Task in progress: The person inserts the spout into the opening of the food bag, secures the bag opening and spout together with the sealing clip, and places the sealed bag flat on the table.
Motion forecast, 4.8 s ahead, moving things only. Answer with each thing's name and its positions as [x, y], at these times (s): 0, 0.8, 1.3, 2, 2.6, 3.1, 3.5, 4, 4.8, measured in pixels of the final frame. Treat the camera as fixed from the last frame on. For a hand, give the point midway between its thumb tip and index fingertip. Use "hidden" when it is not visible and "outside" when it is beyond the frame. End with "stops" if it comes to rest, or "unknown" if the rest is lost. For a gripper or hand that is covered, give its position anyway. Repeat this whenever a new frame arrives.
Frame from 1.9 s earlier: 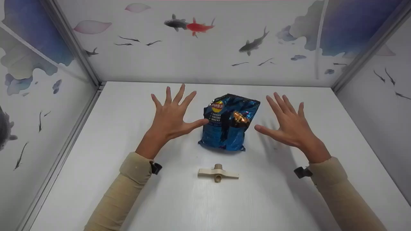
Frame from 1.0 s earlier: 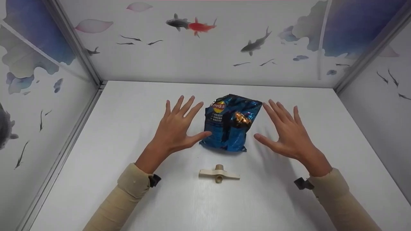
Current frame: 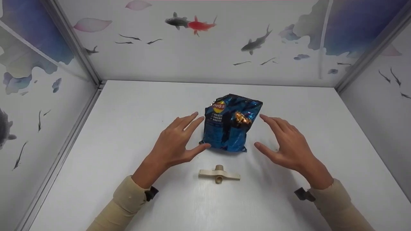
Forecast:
beige capped spout: [219, 174] [219, 174] [219, 174] [219, 174] [219, 174] [219, 174] [219, 174] [220, 168] [219, 157]
beige hinged sealing clip: [220, 174] [220, 174] [220, 174] [220, 174] [220, 174] [220, 174] [220, 174] [220, 172] [220, 164]
left hand: [209, 133] [214, 145] [216, 149] [217, 158] [215, 167] [214, 171] [215, 172] [216, 170] [224, 159]
right hand: [260, 132] [253, 141] [248, 147] [242, 161] [236, 171] [235, 177] [237, 177] [236, 172] [235, 163]

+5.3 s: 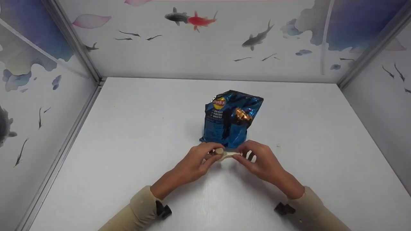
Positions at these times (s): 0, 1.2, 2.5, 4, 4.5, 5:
beige capped spout: [220, 152] [216, 151] [218, 154] [217, 144] [214, 127] [211, 112]
beige hinged sealing clip: [222, 158] [220, 161] [218, 174] [218, 169] stops
left hand: [226, 153] [223, 153] [225, 154] [224, 143] [219, 125] [215, 110]
right hand: [237, 155] [234, 168] [236, 180] [247, 142] [249, 125] [255, 109]

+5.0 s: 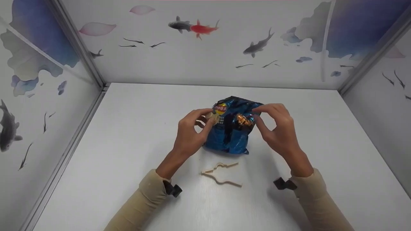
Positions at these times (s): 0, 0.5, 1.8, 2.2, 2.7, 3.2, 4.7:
beige capped spout: [213, 117] [213, 107] [214, 105] [216, 106] [217, 107] [218, 108] [224, 110]
left hand: [216, 116] [217, 105] [218, 102] [219, 104] [220, 106] [222, 108] [228, 109]
right hand: [257, 115] [254, 104] [249, 105] [248, 106] [248, 107] [245, 108] [234, 110]

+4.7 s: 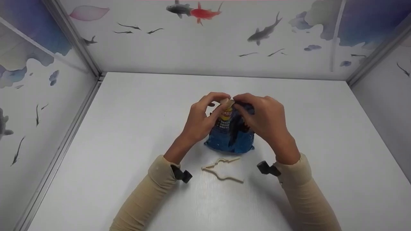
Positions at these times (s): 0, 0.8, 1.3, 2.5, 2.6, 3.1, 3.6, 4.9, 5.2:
beige hinged sealing clip: [221, 169] [221, 169] [221, 169] [221, 169] [222, 170] [220, 170] [216, 169] [195, 138] [194, 134]
left hand: [231, 102] [232, 103] [222, 100] [215, 171] [214, 170] [211, 167] [205, 164] [184, 143] [183, 140]

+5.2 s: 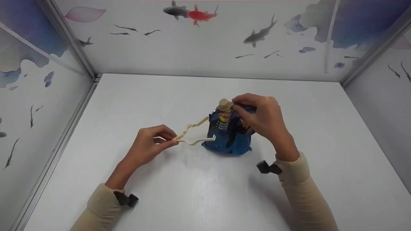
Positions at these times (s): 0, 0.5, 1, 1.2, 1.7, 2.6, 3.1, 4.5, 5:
beige hinged sealing clip: [191, 135] [192, 130] [199, 124] [202, 121] [209, 119] [216, 116] [219, 116] [222, 114] [223, 114]
left hand: [181, 141] [181, 136] [188, 129] [191, 127] [198, 123] [205, 117] [207, 115] [211, 114] [213, 113]
right hand: [236, 106] [236, 106] [236, 106] [236, 106] [236, 106] [237, 106] [236, 106] [238, 115] [240, 114]

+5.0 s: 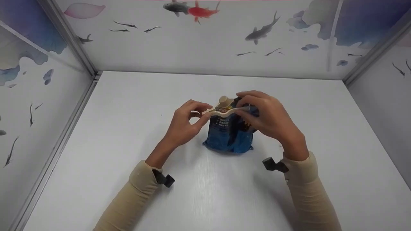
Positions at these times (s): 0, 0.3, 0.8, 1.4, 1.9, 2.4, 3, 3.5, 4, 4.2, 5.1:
beige hinged sealing clip: [224, 112] [224, 112] [226, 110] [230, 108] [232, 107] [230, 106] [230, 107] stops
left hand: [214, 112] [222, 104] [228, 101] [232, 104] [234, 107] stops
right hand: [241, 113] [240, 113] [241, 110] [244, 104] [244, 102] [246, 96] [248, 97] [247, 97] stops

